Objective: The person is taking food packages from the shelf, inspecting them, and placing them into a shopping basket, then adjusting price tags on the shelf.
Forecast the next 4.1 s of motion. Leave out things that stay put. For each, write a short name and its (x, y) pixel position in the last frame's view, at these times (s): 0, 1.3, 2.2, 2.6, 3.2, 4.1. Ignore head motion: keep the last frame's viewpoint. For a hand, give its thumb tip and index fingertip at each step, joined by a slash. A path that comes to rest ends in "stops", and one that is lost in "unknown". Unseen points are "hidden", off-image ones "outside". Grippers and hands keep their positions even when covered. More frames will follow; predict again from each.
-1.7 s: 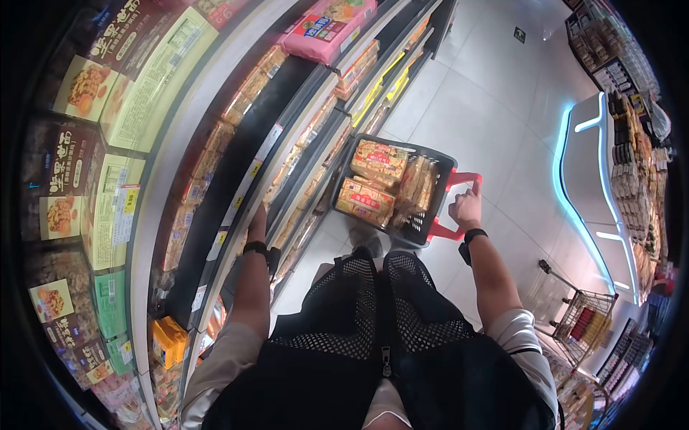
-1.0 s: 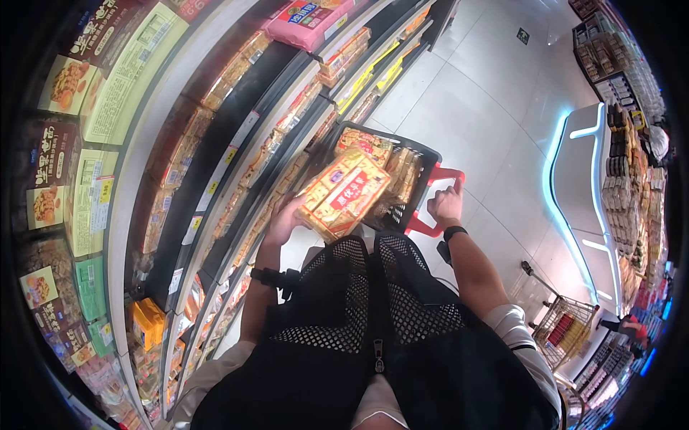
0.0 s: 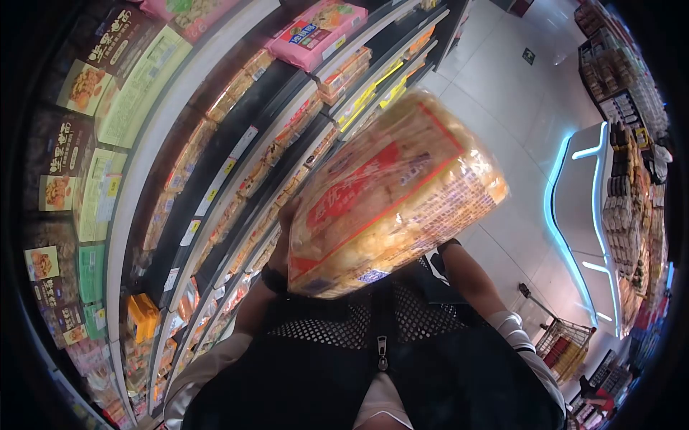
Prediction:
yellow sachima pack with red label: (393, 196) (326, 223) (379, 213) (379, 230) stops
left hand: (300, 205)/(325, 192) (279, 238)/(307, 220) (275, 246)/(278, 243) (283, 241)/(286, 237) (287, 248)/(286, 244) (294, 265)/(292, 261)
right hand: (422, 204)/(425, 194) (424, 203)/(433, 205) (374, 225)/(390, 208) (392, 230)/(397, 218) (390, 240)/(392, 234) (389, 232)/(388, 231)

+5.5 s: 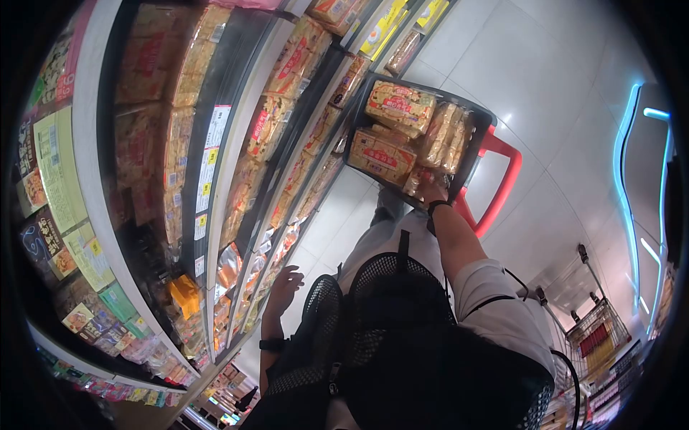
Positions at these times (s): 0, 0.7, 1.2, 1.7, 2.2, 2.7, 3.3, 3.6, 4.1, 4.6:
yellow sachima pack with red label: (267, 127) (267, 127) (267, 127) (288, 78) (333, 246) (297, 257) (342, 199) (443, 154) (401, 132) (432, 144)
left hand: (299, 274)/(298, 267) (279, 261)/(279, 255) (286, 137)/(265, 124) (298, 94)/(283, 87) (260, 177)/(276, 166) (195, 224)/(225, 211) (236, 199)/(251, 174) (322, 224)/(322, 223) (349, 300)/(351, 301) (338, 291)/(340, 294)
right hand: (418, 180)/(428, 173) (424, 174)/(437, 177) (431, 228)/(433, 222) (464, 256)/(465, 249) (440, 207)/(416, 153) (427, 129)/(378, 145) (416, 139)/(406, 139) (450, 146)/(479, 132) (408, 126)/(439, 109) (444, 139)/(450, 121)

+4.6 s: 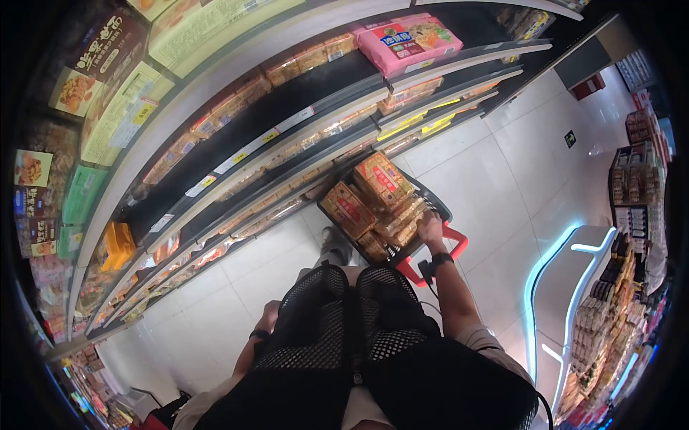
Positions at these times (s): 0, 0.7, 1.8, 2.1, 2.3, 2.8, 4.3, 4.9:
white and yellow price tag: (233, 162) (233, 162) hidden hidden hidden (241, 156) (237, 163) (246, 157)
left hand: (289, 305)/(288, 310) (264, 212)/(262, 208) (243, 142)/(241, 138) (252, 144)/(242, 136) (253, 143)/(241, 134) (251, 150)/(245, 144) (246, 160)/(241, 149) (260, 156)/(254, 139)
right hand: (417, 218)/(425, 208) (454, 239)/(459, 241) (454, 243)/(459, 248) (454, 243)/(459, 248) (454, 242)/(460, 247) (457, 241)/(463, 246) (453, 241)/(459, 246) (456, 242)/(457, 246)

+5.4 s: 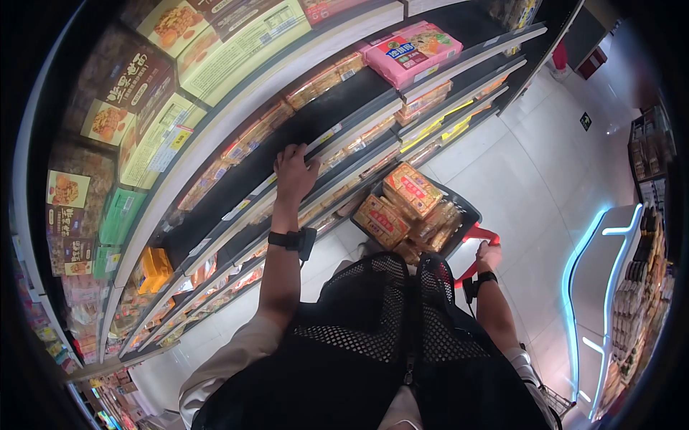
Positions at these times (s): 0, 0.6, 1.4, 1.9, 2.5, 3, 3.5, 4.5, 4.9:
white price tag: (327, 134) (327, 135) (327, 135) (331, 135) (325, 137) (324, 135) (323, 138) (378, 98) (380, 97)
white and yellow price tag: (296, 159) (284, 167) (270, 183) stops
left hand: (318, 159)/(305, 143) (299, 166)/(288, 156) (337, 137)/(329, 125) (341, 143)/(336, 122) (337, 147)/(324, 125) (336, 149)/(327, 123) (331, 156)/(319, 131) (391, 115)/(378, 88) (392, 114)/(379, 88)

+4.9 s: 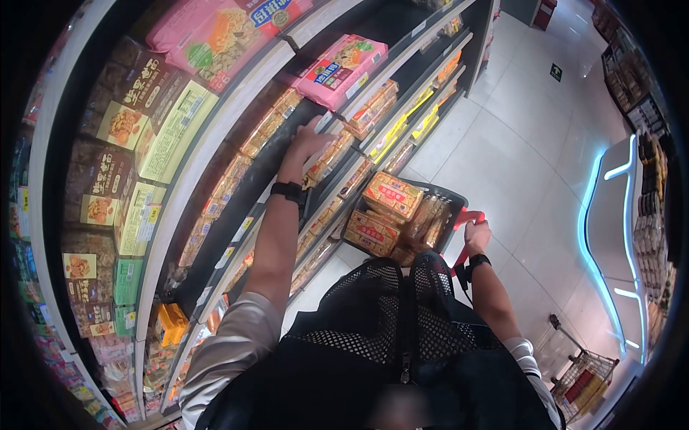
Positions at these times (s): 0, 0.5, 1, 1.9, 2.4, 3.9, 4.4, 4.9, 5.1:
white and yellow price tag: hidden hidden (276, 182) (297, 154) stops
white and yellow price tag: (241, 229) (241, 229) (241, 229) (241, 229) (242, 228) (234, 247) (240, 245) (233, 249) (236, 240)
left hand: (333, 136)/(318, 115) (319, 145)/(296, 120) (281, 194)/(267, 180) (299, 172)/(281, 154) (245, 237)/(234, 230) (237, 246)/(218, 241) (243, 238)/(232, 235) (238, 247)/(228, 247) (245, 236)/(234, 234)

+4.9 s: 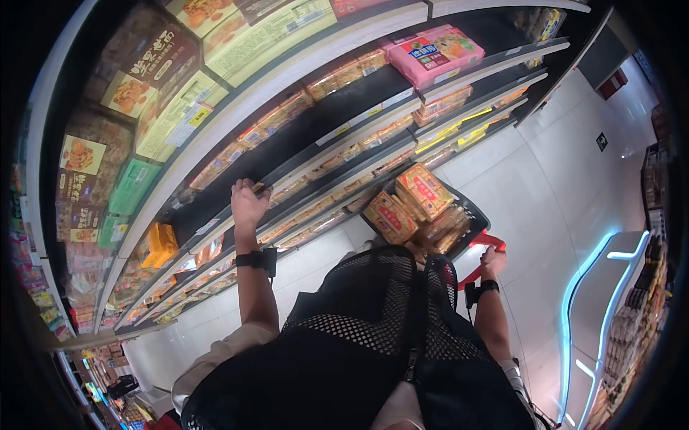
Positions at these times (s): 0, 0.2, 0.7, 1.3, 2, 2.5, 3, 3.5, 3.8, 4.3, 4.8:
white and yellow price tag: (259, 187) (266, 179) (306, 150) (313, 146) (333, 134) stops
white and yellow price tag: hidden hidden hidden hidden (214, 228) (218, 226) (216, 220) (214, 209) (218, 199) (228, 187) (263, 172)
left hand: (267, 187)/(255, 184) (280, 178)/(268, 172) (315, 157)/(305, 142) (319, 156)/(310, 143) (218, 224)/(204, 217) (219, 222)/(208, 216) (216, 219)/(214, 212) (209, 209)/(209, 205) (213, 196)/(213, 194) (221, 191)/(216, 179) (254, 172)/(258, 165)

